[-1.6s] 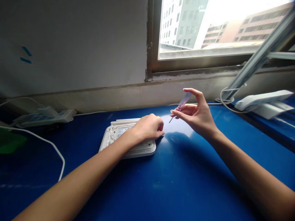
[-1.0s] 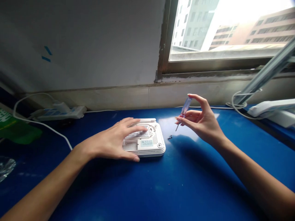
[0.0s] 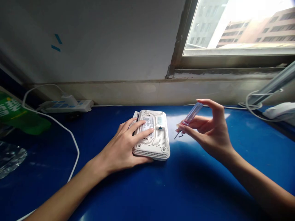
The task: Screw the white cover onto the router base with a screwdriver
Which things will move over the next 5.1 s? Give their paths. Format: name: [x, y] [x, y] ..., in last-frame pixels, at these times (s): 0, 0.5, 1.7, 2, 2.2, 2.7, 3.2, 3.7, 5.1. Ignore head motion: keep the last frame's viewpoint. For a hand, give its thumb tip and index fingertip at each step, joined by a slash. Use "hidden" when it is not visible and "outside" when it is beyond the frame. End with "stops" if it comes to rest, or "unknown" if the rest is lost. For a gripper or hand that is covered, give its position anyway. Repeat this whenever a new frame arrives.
screwdriver with translucent purple handle: [190, 118] [175, 133] [176, 135] stops
left hand: [149, 161]/[153, 130] [156, 157]/[155, 128] [154, 157]/[154, 128] stops
right hand: [179, 128]/[196, 102] [170, 139]/[175, 124] [174, 134]/[146, 121] [175, 135]/[148, 123] [165, 132]/[156, 117] [173, 139]/[163, 133] [170, 134]/[162, 128] [173, 138]/[170, 141] [169, 139]/[173, 138]

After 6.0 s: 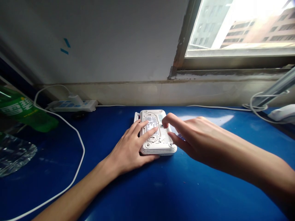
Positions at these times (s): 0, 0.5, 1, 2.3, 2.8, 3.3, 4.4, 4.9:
right hand: [172, 133]/[164, 127] [172, 138]/[176, 138] [172, 139]/[168, 136] unknown

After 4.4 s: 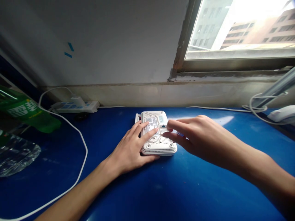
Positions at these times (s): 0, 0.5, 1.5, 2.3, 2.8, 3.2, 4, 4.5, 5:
right hand: [167, 134]/[173, 137] [175, 141]/[163, 137] [172, 142]/[151, 132] [174, 137]/[150, 123] [173, 138]/[150, 122] [174, 138]/[151, 120] [173, 135]/[154, 125] [173, 138]/[153, 126] [171, 139]/[154, 128]

